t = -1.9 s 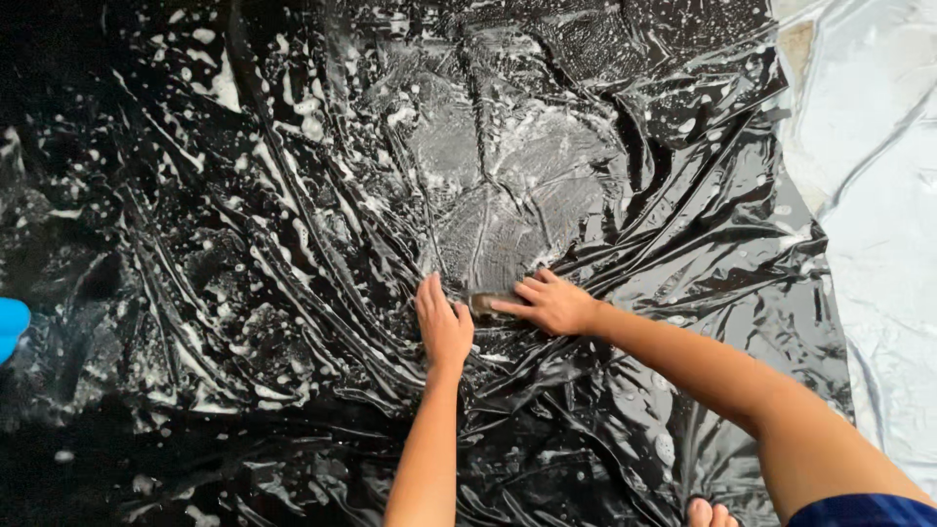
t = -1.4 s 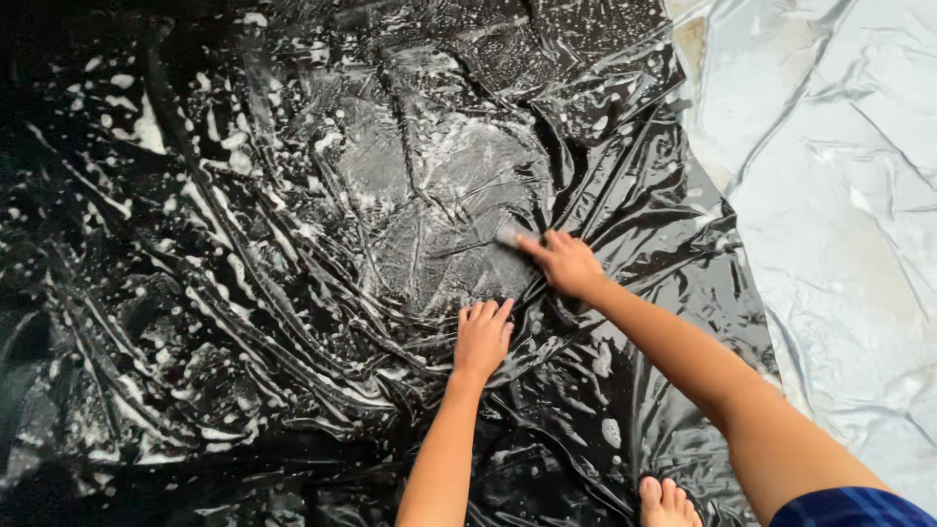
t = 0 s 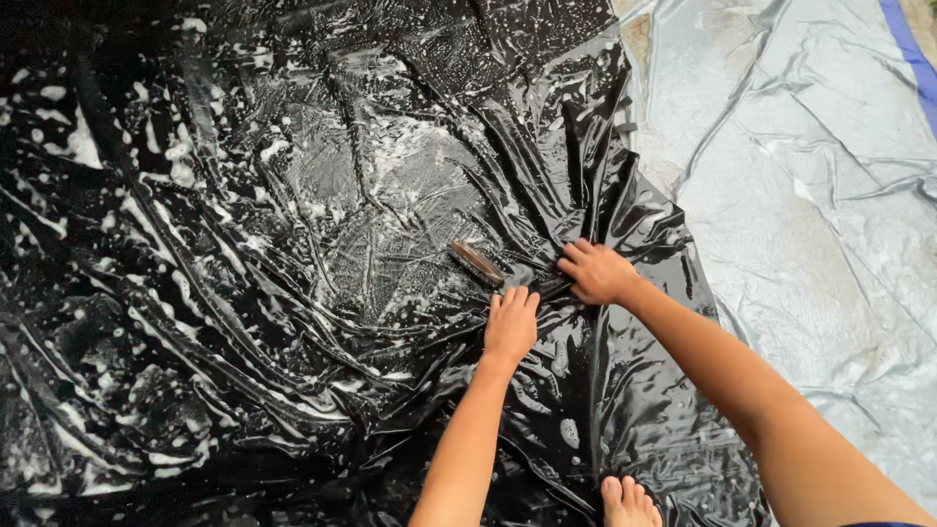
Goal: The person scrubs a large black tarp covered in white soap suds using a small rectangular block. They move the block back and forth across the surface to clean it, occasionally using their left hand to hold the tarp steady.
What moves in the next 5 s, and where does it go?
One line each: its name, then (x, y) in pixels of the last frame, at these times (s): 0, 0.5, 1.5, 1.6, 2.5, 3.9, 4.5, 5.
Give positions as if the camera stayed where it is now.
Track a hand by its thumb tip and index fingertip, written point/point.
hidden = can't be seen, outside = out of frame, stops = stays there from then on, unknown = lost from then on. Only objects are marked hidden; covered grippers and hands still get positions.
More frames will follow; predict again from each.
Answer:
small rectangular scrub brush: (477, 263) (477, 263) (469, 228) (454, 247) (433, 247) (500, 198) stops
large black tarp: (315, 271) (317, 260) (325, 256) (325, 256) (325, 256) (325, 256) (338, 245) (346, 245)
left hand: (534, 318)/(539, 303) (520, 307)/(520, 306) (481, 297)/(458, 268) (480, 297)/(457, 269) (464, 324)/(459, 273) (561, 246)/(549, 227) (617, 249)/(594, 229) (655, 248)/(644, 233)
right hand: (570, 293)/(563, 274) (516, 282)/(520, 263) (470, 242)/(460, 220) (468, 253)/(449, 241) (448, 257)/(425, 246) (523, 212)/(503, 195) (580, 222)/(578, 207) (646, 203)/(643, 202)

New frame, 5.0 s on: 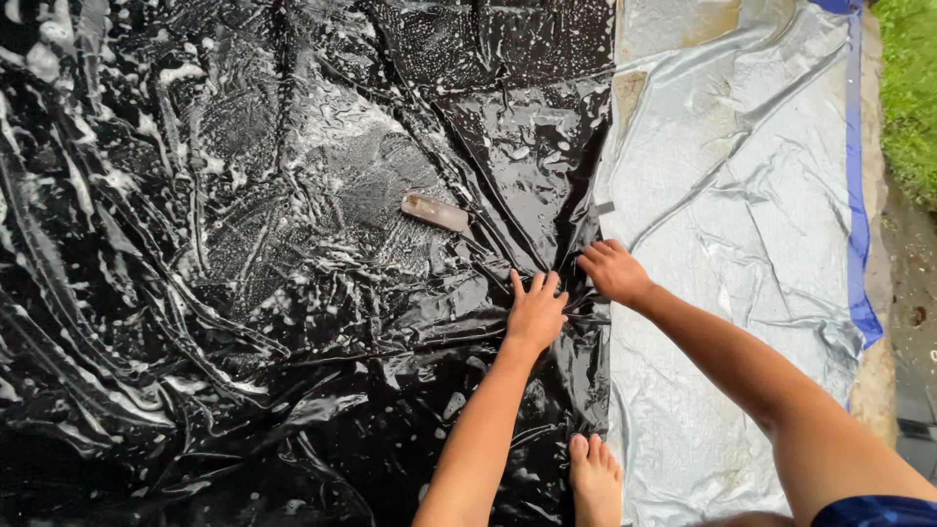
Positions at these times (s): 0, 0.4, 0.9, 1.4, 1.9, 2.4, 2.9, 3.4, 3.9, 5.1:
small rectangular scrub brush: (435, 212) (435, 212) (430, 206) (455, 170) (435, 157) (443, 124) (540, 97) (529, 118) (525, 166) (589, 153)
left hand: (573, 322)/(568, 302) (577, 316)/(568, 317) (481, 273)/(472, 267) (460, 228)/(446, 198) (465, 232)/(450, 199) (465, 235)/(454, 200) (461, 239)/(454, 205) (458, 240)/(459, 205) (459, 244)/(462, 209) (541, 232)/(535, 197)
right hand: (579, 273)/(577, 270) (583, 307)/(587, 301) (438, 233)/(429, 201) (464, 196)/(457, 167) (451, 177)/(437, 155) (456, 142)/(440, 116) (536, 119)/(542, 84) (535, 136)/(523, 114) (543, 189)/(527, 165) (596, 173)/(585, 142)

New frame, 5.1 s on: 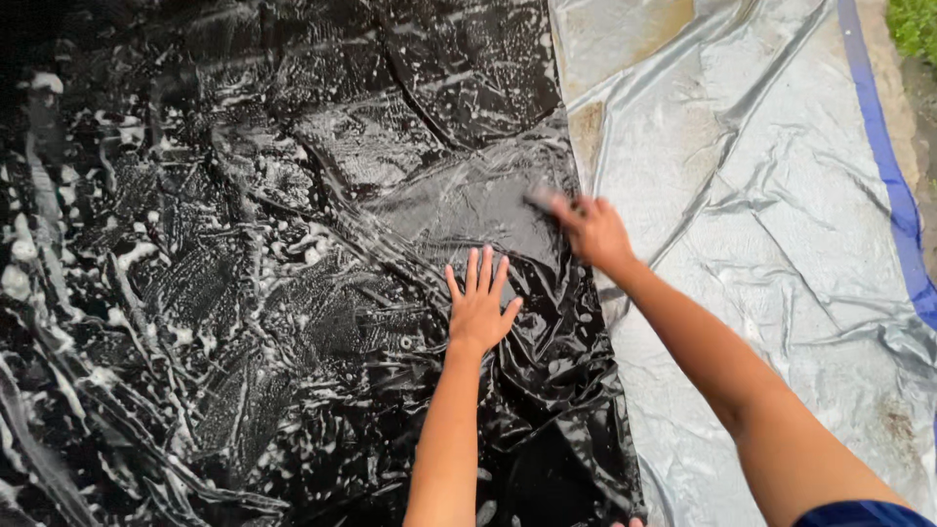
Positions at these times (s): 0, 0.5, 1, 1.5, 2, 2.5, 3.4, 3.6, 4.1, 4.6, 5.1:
small rectangular scrub brush: (553, 203) (548, 221) (447, 341) (492, 317) (571, 268) (560, 327) (538, 249) (498, 319) (467, 291) (479, 274) (539, 247)
left hand: (523, 304)/(508, 265) (511, 339)/(490, 298) (471, 389)/(431, 353) (454, 420)/(438, 363) (550, 406)/(548, 363) (562, 403)/(556, 370) (549, 413)/(514, 364) (510, 401)/(479, 358) (467, 434)/(394, 382) (440, 398)/(397, 377) (476, 378)/(449, 350)
right hand: (563, 227)/(542, 201) (553, 253)/(542, 227) (470, 361)/(445, 349) (510, 343)/(486, 321) (565, 302)/(576, 260) (571, 352)/(548, 326) (544, 278)/(533, 247) (518, 338)/(492, 319) (482, 318)/(461, 289) (484, 306)/(474, 269) (524, 270)/(545, 255)

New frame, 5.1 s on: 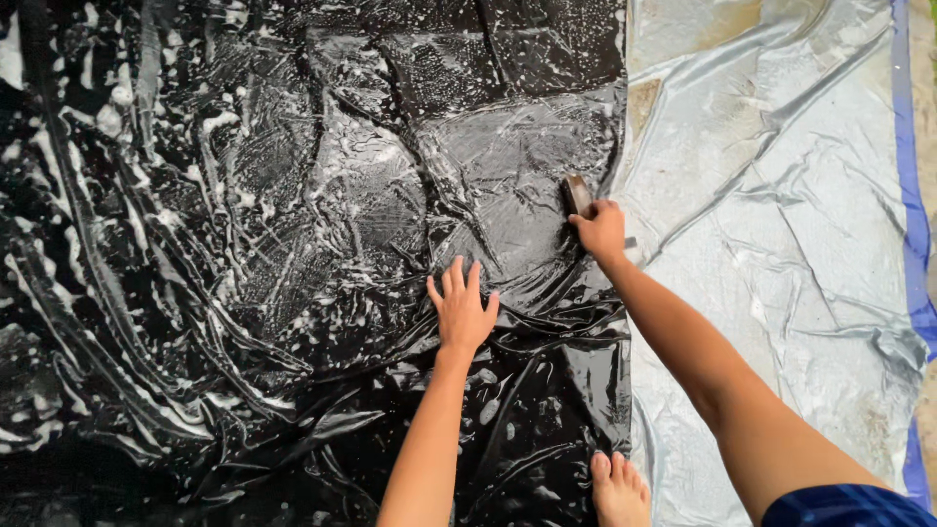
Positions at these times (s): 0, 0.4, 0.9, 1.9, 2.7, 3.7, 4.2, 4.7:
small rectangular scrub brush: (580, 201) (487, 217) (506, 215) (544, 200) (508, 202) (488, 147) (446, 161) (486, 139)
large black tarp: (266, 249) (273, 243) (271, 234) (269, 229) (269, 229) (277, 197) (276, 208) (278, 209)
left hand: (498, 300)/(479, 271) (465, 224)/(447, 209) (488, 229)/(479, 218) (535, 251)/(530, 232) (488, 290)/(460, 248) (469, 171)/(459, 148) (401, 166)/(403, 167) (414, 193)/(409, 176)
right hand: (561, 219)/(583, 211) (491, 244)/(498, 216) (515, 239)/(510, 205) (545, 222)/(534, 199) (508, 230)/(493, 203) (490, 173)/(478, 149) (455, 177)/(439, 163) (490, 157)/(476, 137)

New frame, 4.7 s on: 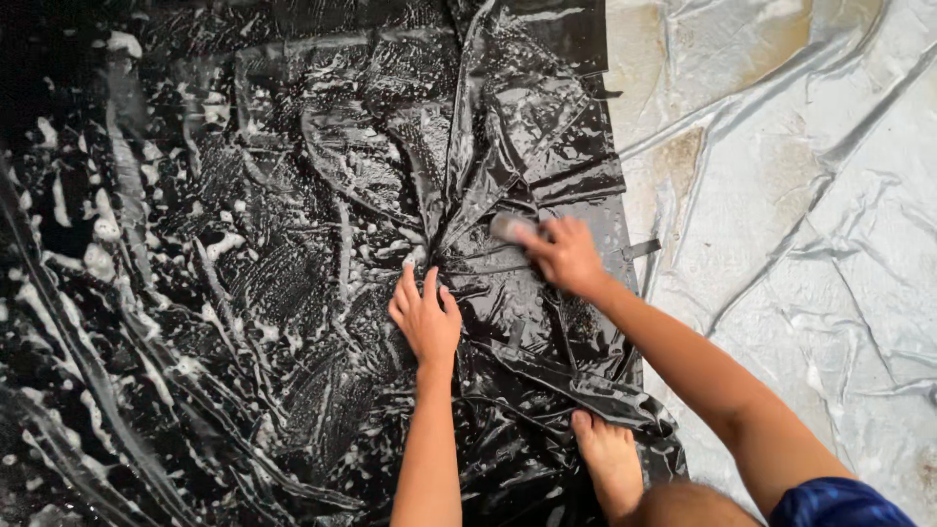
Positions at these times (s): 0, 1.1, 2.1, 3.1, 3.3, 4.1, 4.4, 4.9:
small rectangular scrub brush: (517, 231) (563, 174) (499, 165) (463, 134) (416, 153) (402, 100) (375, 96) (329, 136)
large black tarp: (300, 340) (302, 311) (302, 311) (292, 321) (292, 321) (299, 327) (293, 323) (282, 313)
left hand: (443, 296)/(435, 278) (496, 204)/(494, 197) (426, 213)/(414, 199) (441, 257)/(422, 239) (454, 262)/(438, 242) (468, 286)/(466, 260) (479, 286)/(471, 266) (411, 220)/(372, 183)
right hand: (524, 253)/(507, 235) (556, 202)/(556, 172) (537, 83)/(539, 85) (462, 167)/(453, 137) (433, 171)/(409, 153) (411, 128)/(389, 102) (384, 124)/(362, 102) (349, 155)/(329, 150)

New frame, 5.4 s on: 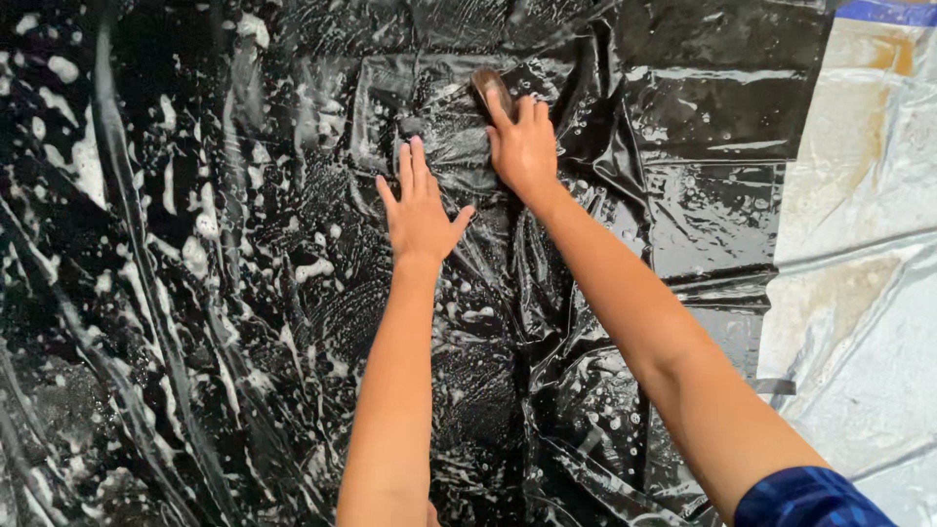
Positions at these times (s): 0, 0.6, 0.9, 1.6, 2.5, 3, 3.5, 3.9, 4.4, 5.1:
small rectangular scrub brush: (493, 97) (457, 87) (440, 91) (603, 142) (722, 259) (745, 260) (743, 193) (772, 164) (682, 143) (646, 215)
large black tarp: (363, 356) (363, 356) (363, 356) (363, 356) (389, 347) (393, 343) (387, 340) (383, 340) (373, 330) (373, 330)
left hand: (476, 212)/(422, 171) (483, 216)/(435, 172) (485, 217)/(437, 173) (445, 207)/(426, 158) (679, 341)/(675, 315) (688, 325)/(694, 303) (677, 345)/(674, 349) (662, 382)/(663, 388) (579, 295)/(550, 241) (555, 290)/(557, 248)
right hand: (488, 125)/(487, 82) (455, 113)/(440, 82) (441, 119)/(422, 88) (599, 181)/(590, 151) (731, 292)/(716, 267) (756, 291)/(742, 257) (741, 223)/(735, 186) (755, 192)/(760, 151) (670, 173)/(673, 137) (642, 254)/(624, 216)

